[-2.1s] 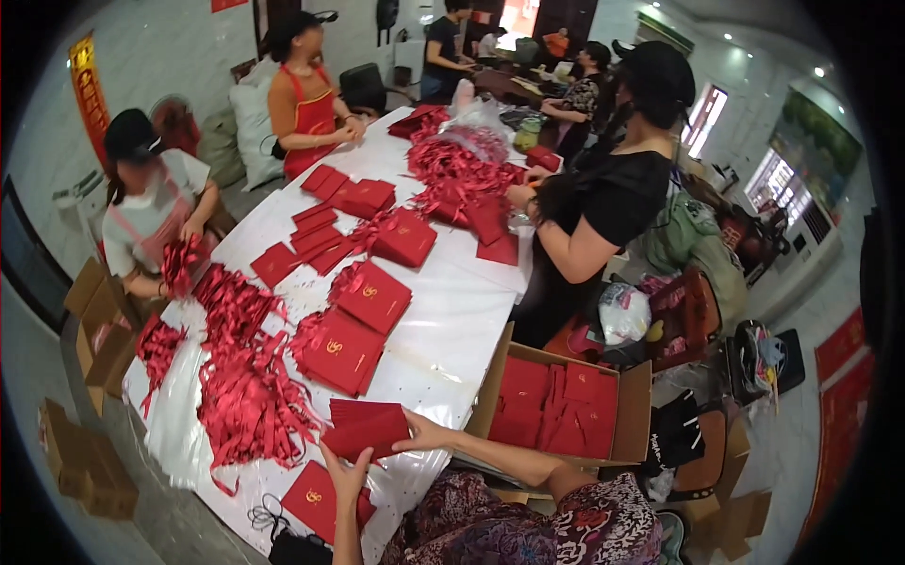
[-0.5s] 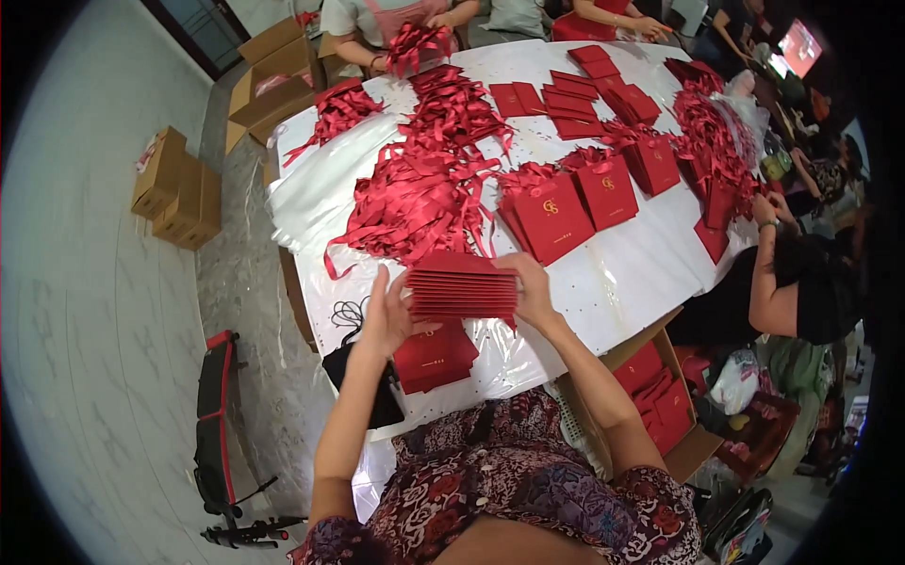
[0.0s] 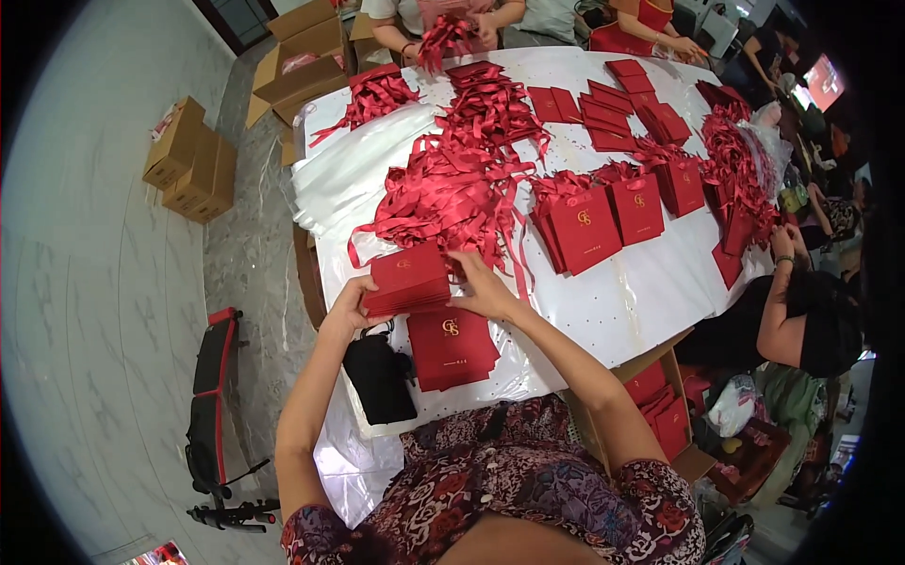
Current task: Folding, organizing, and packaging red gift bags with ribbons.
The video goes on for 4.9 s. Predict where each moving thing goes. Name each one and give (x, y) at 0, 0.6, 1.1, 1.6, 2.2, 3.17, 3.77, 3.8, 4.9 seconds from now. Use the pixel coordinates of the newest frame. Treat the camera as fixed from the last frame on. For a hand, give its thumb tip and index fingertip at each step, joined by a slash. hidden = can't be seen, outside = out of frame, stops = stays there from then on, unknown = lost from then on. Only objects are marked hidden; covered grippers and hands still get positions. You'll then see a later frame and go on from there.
thick stack of red gift bags: (409, 280) (408, 267) (423, 269) stops
red satin ribbon: hidden hidden (524, 266) (521, 256) (528, 254) (566, 333) (554, 338) stops
left hand: (375, 284)/(389, 281) (381, 283)/(384, 256) (402, 291)/(393, 260) (411, 270)/(387, 237) (426, 263)/(410, 237) (536, 339)/(539, 321) (536, 343)/(540, 324) stops
right hand: (451, 301)/(451, 257) (460, 337)/(476, 301) (449, 345)/(470, 307) (533, 292)/(527, 281) (534, 294)/(530, 289) (567, 334)/(568, 326) (553, 339)/(557, 335) stops

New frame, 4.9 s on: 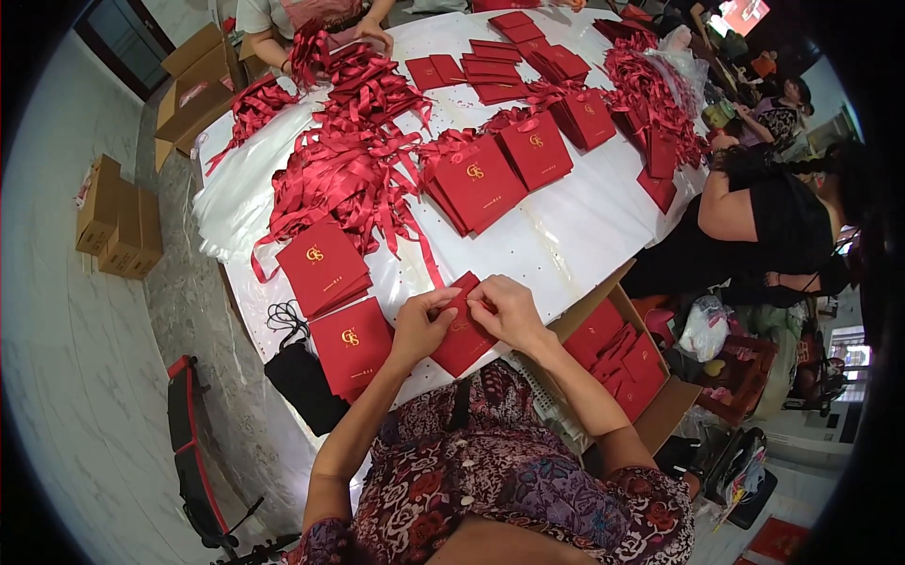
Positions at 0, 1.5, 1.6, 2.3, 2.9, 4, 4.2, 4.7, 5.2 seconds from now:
red gift bag with gold logo: (461, 328) (450, 315) (450, 313) (438, 326) (448, 313) (458, 304) (456, 307) (467, 319) (473, 322)
red satin ribbon: (468, 301) (481, 335) (483, 337) (445, 297) (475, 303) (477, 285) (478, 285) (479, 280) (471, 287)
left hand: (456, 311)/(460, 292) (462, 307)/(465, 301) (461, 304)/(463, 298) (437, 289)/(430, 285) (455, 279)/(448, 275) (454, 308)/(448, 301) (443, 295)/(434, 278) (451, 302)/(448, 285) (451, 308)/(450, 294)
right hand: (473, 302)/(478, 298) (459, 295)/(454, 296) (457, 292)/(453, 293) (447, 326)/(460, 320) (488, 321)/(492, 314) (454, 321)/(452, 308) (457, 309)/(457, 301) (468, 299)/(474, 298) (465, 308)/(473, 306)

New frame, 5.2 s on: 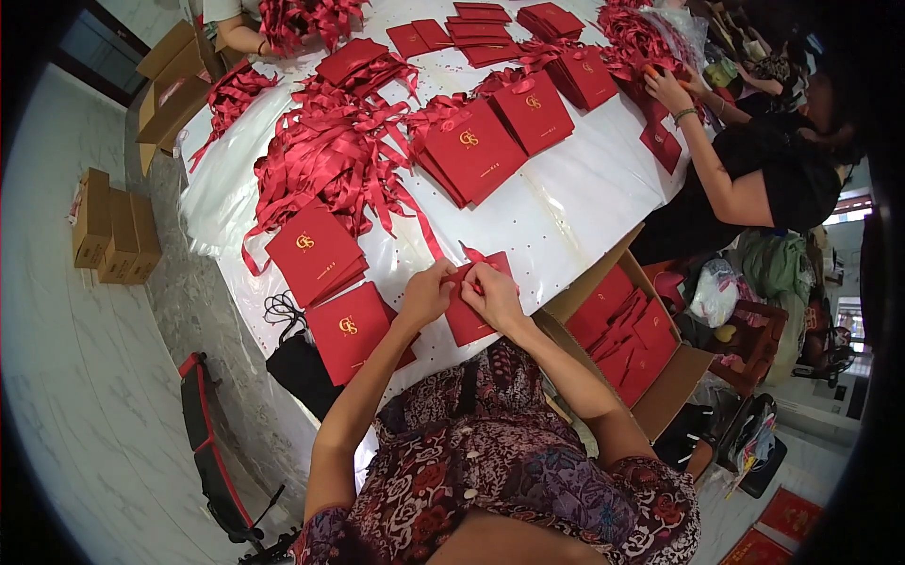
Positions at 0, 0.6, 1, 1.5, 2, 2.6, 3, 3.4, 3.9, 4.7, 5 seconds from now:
red gift bag with gold logo: (475, 299) (475, 298) (476, 292) (476, 299) (477, 290) (473, 301) (470, 312) (473, 323) (474, 331) (476, 318) (473, 318)
red satin ribbon: (471, 263) (475, 264) (488, 264) (480, 266) (482, 256) (474, 279) (479, 318) (480, 312) stops
left hand: (452, 285)/(449, 271) (451, 288)/(453, 276) (446, 284)/(450, 274) (451, 289)/(455, 278) (464, 289)/(467, 283) (459, 290)/(448, 279) (464, 294)/(457, 288) (451, 287)/(440, 282) (457, 286)/(447, 283) (465, 271)/(463, 271) (466, 276)/(462, 272)
right hand: (466, 285)/(474, 282) (466, 285)/(476, 287) (470, 288)/(478, 288) (471, 289)/(479, 287) (470, 289)/(478, 288) (472, 271)/(472, 271) (457, 283)/(458, 289) (468, 250)/(476, 252) (472, 282)/(478, 275) (474, 273)/(470, 269) (475, 278)/(470, 277)

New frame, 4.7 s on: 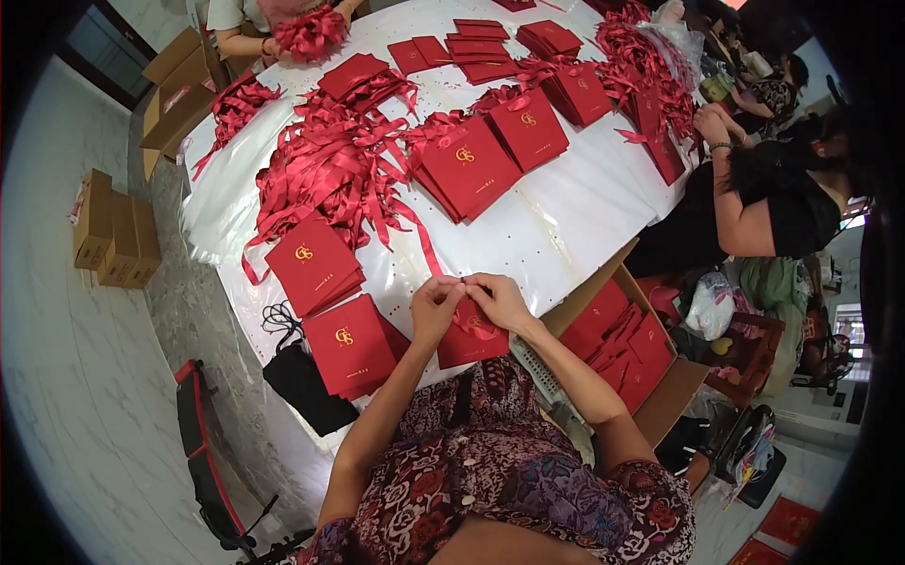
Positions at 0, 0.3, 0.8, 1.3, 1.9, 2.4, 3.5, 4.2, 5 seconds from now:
red gift bag with gold logo: (471, 331) (468, 331) (477, 305) (457, 314) (399, 293) (447, 315) stops
red satin ribbon: (477, 323) (479, 325) (496, 289) (491, 259) (397, 250) (429, 259) (436, 270) (458, 266) (458, 260)
red satin ribbon: (426, 243) (426, 243) (426, 243) (426, 243) (431, 244) (513, 278) (538, 288) (522, 309) (490, 275)
left hand: (461, 284)/(459, 285) (462, 289)/(457, 286) (454, 306)/(450, 288) (445, 330)/(448, 329) (404, 324)/(391, 289) (473, 329)/(460, 288) (463, 304)/(465, 286) (473, 301)/(474, 292) (467, 294)/(456, 285)
right hand: (469, 287)/(465, 282) (470, 292)/(465, 291) (498, 251)/(495, 254) (499, 235)/(494, 238) (456, 296)/(451, 291) (573, 253)/(573, 254) (471, 292)/(477, 289) (480, 288)/(493, 295) (514, 274)/(509, 262)

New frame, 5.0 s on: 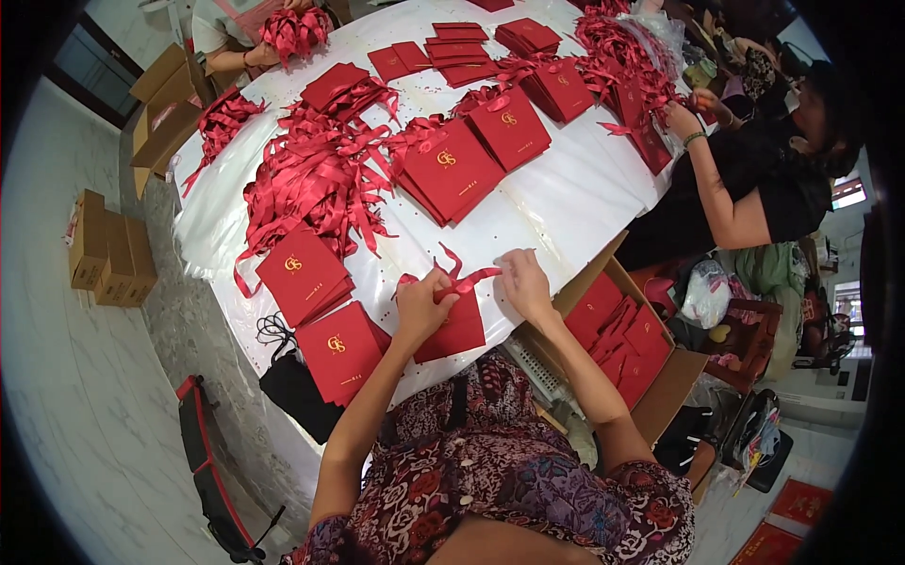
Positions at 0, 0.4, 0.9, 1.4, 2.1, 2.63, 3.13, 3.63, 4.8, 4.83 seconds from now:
red gift bag with gold logo: (445, 319) (449, 324) (446, 321) (447, 319) (452, 327) (460, 330) (463, 334) (457, 340) (464, 338) (465, 338)
red satin ribbon: (447, 263) (450, 262) (435, 267) (430, 268) (438, 270) (442, 273) (446, 276) (455, 277) (461, 281) (462, 281)
red satin ribbon: (478, 277) (480, 272) (465, 287) (454, 299) (452, 305) (448, 310) (451, 317) (463, 326) (462, 303) (463, 301)
left hand: (458, 297)/(446, 288) (459, 296)/(454, 288) (460, 293)/(466, 290) (445, 322)/(448, 314) (430, 315)/(425, 298) (431, 312)/(430, 305) (442, 316)/(439, 308) (445, 323)/(442, 315) (437, 272)/(429, 272) (439, 272)/(432, 274)
right hand: (504, 275)/(499, 263) (500, 252)/(491, 258) (469, 304)/(469, 297) (447, 315)/(447, 308) (446, 306)/(448, 301) (446, 314)/(449, 312) (449, 315)/(453, 306) (444, 309)/(444, 315) (449, 269)/(452, 267) (450, 269)/(451, 267)

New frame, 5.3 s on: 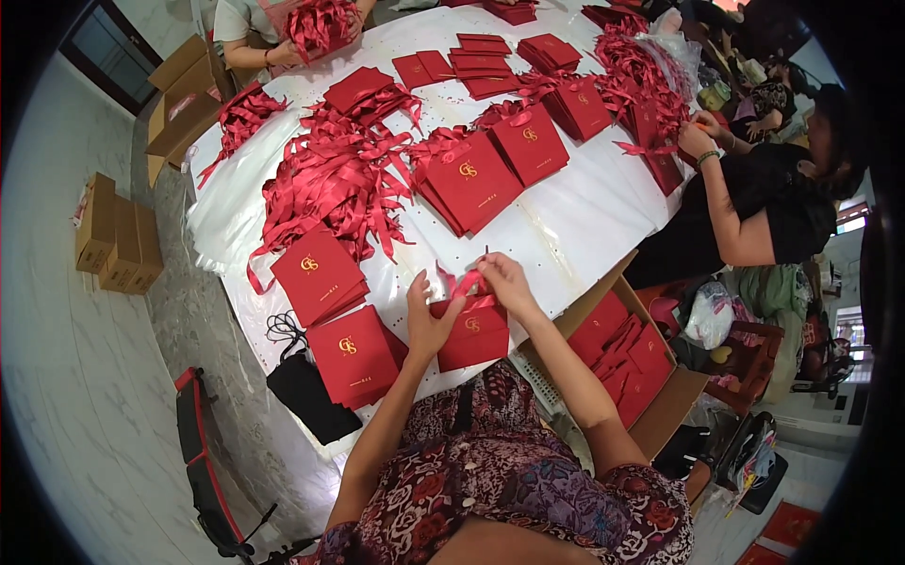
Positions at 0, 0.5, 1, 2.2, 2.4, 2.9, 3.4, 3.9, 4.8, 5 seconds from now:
red gift bag with gold logo: (471, 333) (474, 344) (469, 322) (522, 258) stops
red satin ribbon: (452, 281) (456, 294) (444, 275) (480, 241) stops
red satin ribbon: (471, 284) (480, 273) (468, 264) (511, 219) stops
red gift bag with gold logo: hidden hidden hidden (365, 355) (366, 355) (401, 353) (451, 364) (459, 354) (456, 348) (457, 346)
red satin ribbon: hidden hidden hidden hidden hidden (433, 260) (469, 273) (470, 261) (479, 305) (478, 303)
left hand: (461, 301)/(432, 280) (472, 338)/(458, 310) (459, 318)/(445, 297) (375, 347)/(342, 319) (373, 344)/(345, 322) (398, 326)/(384, 323) (457, 335)/(447, 328) (461, 331)/(452, 316) (466, 330)/(461, 315) (464, 329)/(463, 315)
right hand: (476, 264)/(473, 265) (481, 247)/(479, 249) (501, 261)/(514, 243) (376, 243)/(350, 226) (387, 248)/(368, 234) (454, 273)/(440, 255) (493, 303)/(479, 300) (497, 290)/(498, 285) (475, 324)/(479, 320) (474, 322)/(479, 318)

